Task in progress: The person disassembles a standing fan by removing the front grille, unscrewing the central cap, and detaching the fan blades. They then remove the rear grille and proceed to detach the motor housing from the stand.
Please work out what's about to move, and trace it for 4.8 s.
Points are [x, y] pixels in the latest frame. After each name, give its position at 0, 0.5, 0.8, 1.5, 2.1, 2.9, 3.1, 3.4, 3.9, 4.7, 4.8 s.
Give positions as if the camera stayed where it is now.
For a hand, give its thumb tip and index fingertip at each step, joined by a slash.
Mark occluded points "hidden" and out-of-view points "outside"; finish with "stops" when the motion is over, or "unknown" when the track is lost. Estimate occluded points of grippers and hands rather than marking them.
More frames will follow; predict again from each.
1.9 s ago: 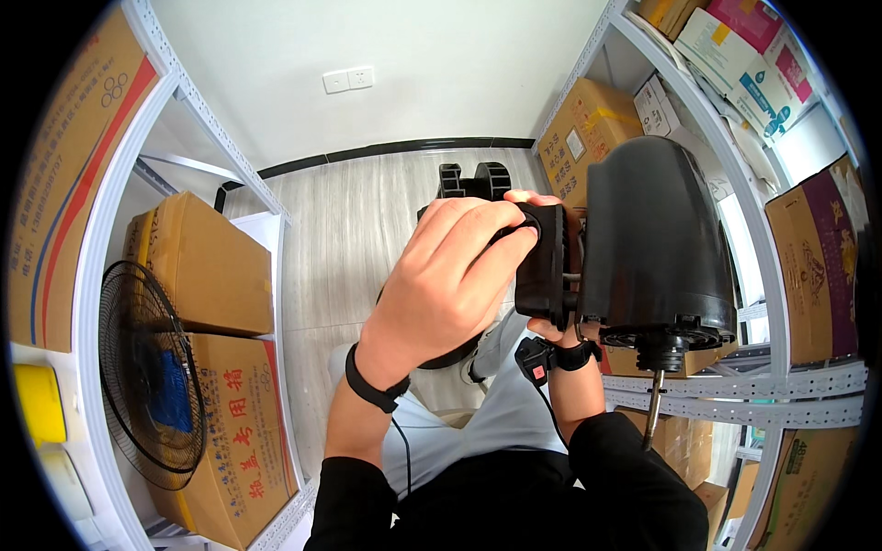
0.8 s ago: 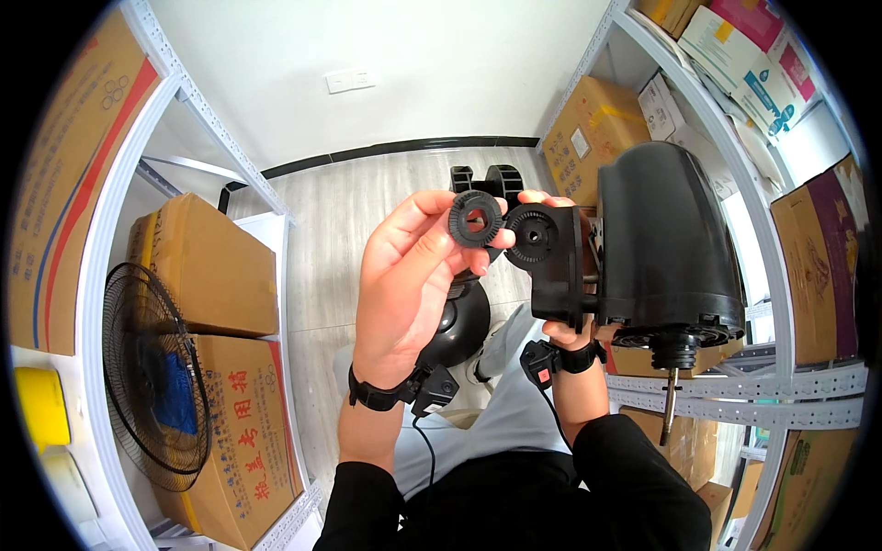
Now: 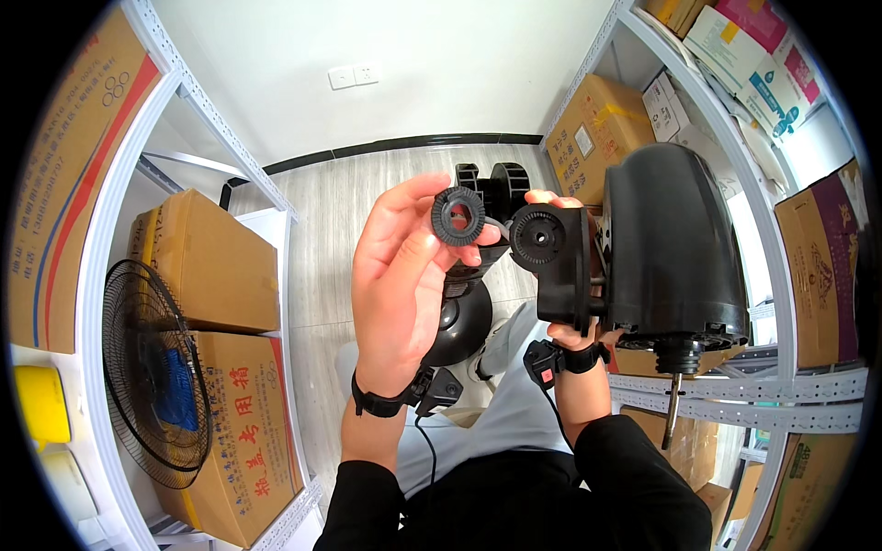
black fan motor housing: [673, 251] [669, 257] [667, 269] [671, 256] stops
black toothed plastic ring: [458, 216] [484, 228] [522, 241] [537, 243] [533, 241] [532, 244] [538, 242] [538, 244] [534, 257] stops
left hand: [432, 221]/[441, 178] [498, 270]/[471, 183] [537, 274]/[518, 215] [531, 273]/[531, 226] [533, 265]/[527, 212] [531, 268]/[532, 223] [531, 267]/[541, 215] [529, 269]/[536, 211] [508, 265]/[539, 237] [521, 262]/[541, 236] [521, 261]/[543, 237]
right hand: [543, 339]/[566, 193] [540, 350]/[561, 199] [528, 354]/[555, 206] [532, 344]/[556, 207] [530, 340]/[554, 208] [533, 344]/[557, 207] [534, 339]/[557, 204] [543, 341]/[564, 205] [536, 346]/[553, 207] stops

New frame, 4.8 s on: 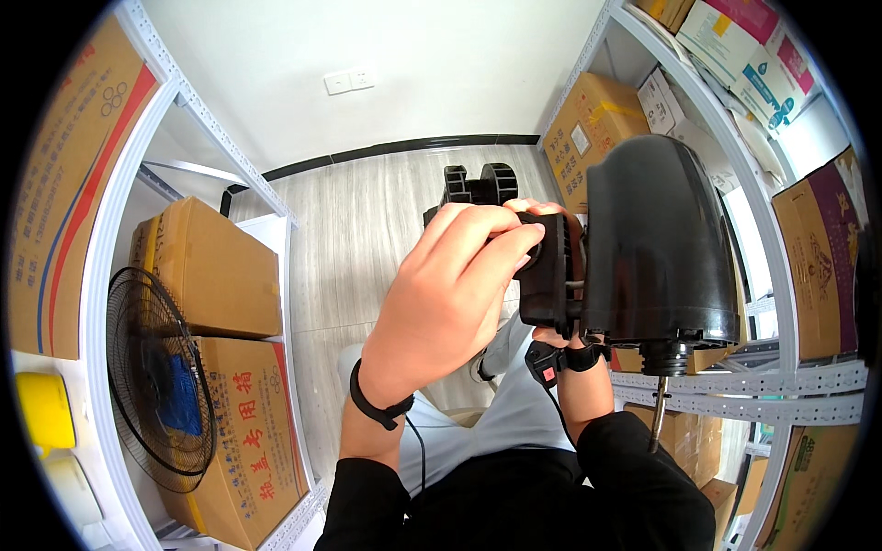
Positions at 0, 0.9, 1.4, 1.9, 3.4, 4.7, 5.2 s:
black fan motor housing: [659, 245] [677, 184] [623, 96] [599, 71] [577, 93] [587, 130] [547, 91]
left hand: [513, 259]/[533, 235] [498, 203]/[514, 161] [425, 184]/[468, 143] [428, 192]/[464, 146] [448, 212]/[441, 147] [533, 258]/[491, 132] [527, 257]/[493, 138]
right hand: [528, 343]/[543, 203] [531, 291]/[576, 170] [534, 235]/[521, 120] [519, 210]/[491, 111] [513, 232]/[506, 156] [651, 205]/[650, 146] [655, 139]/[630, 143]

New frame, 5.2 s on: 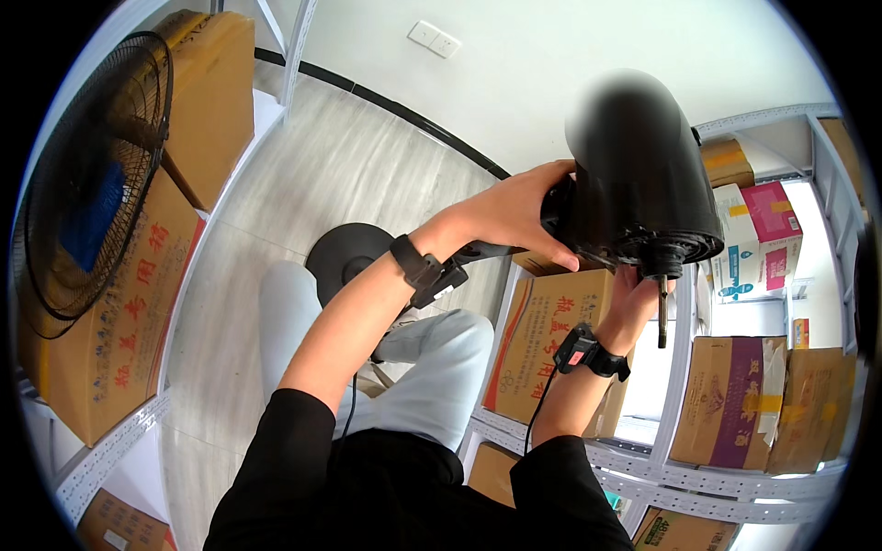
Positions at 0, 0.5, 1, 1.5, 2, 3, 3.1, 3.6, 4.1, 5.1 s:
black fan motor housing: [642, 182] [650, 192] [648, 184] [651, 182] [652, 175] [642, 179] [631, 172] [572, 117] [581, 111] [574, 116]
metal bolt with black knob: hidden hidden hidden hidden hidden [550, 279] [533, 272] [568, 248] [570, 213] [561, 210]
left hand: [574, 268]/[589, 180] [581, 270]/[589, 180] [585, 264]/[590, 178] [589, 260]/[586, 179] [593, 256]/[583, 178] [578, 251]/[574, 167] [569, 244]/[562, 162] [539, 222]/[512, 131] [546, 229]/[516, 129] [537, 226]/[520, 138]
right hand: [672, 250]/[654, 243] [683, 265]/[691, 245] [709, 233]/[719, 206] [707, 221]/[714, 195] [713, 209]/[712, 189] [570, 272]/[567, 262] [550, 270]/[545, 256] [579, 248]/[581, 235] [574, 216]/[578, 207] [564, 214]/[563, 214]

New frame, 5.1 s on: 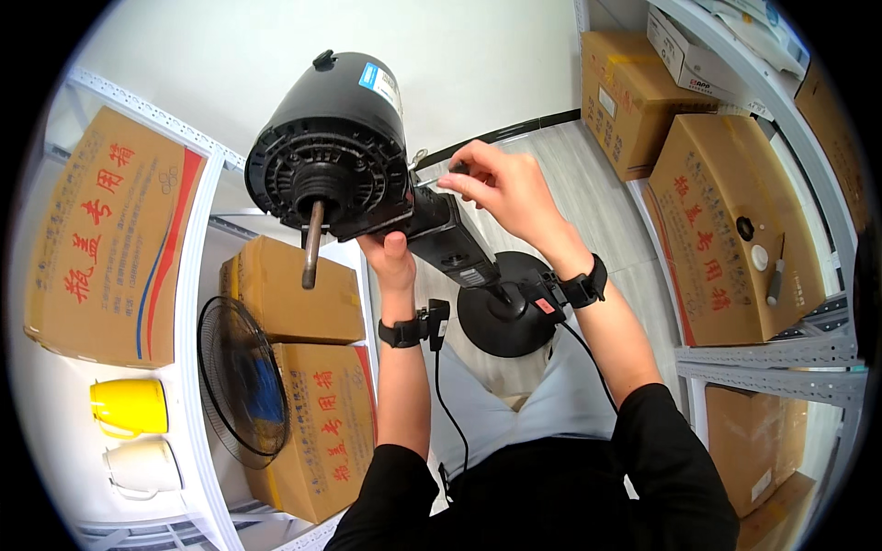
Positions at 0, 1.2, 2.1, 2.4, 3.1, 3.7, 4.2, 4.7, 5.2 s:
metal bolt with black knob: [444, 176] [438, 182] [428, 179] [425, 179] [442, 176] [433, 180] [441, 180] stops
left hand: [392, 239]/[359, 183] [391, 242]/[363, 169] [386, 240]/[356, 164] [378, 237]/[356, 165] [400, 234]/[373, 173] [396, 234]/[361, 176] [394, 237]/[363, 166] stops
right hand: [445, 179]/[458, 172] [442, 190]/[460, 182] [433, 178]/[464, 185] [430, 189]/[459, 180] [449, 189]/[471, 169] [437, 184]/[464, 181] [443, 189]/[469, 178] [448, 191]/[472, 178] [444, 190]/[475, 188]

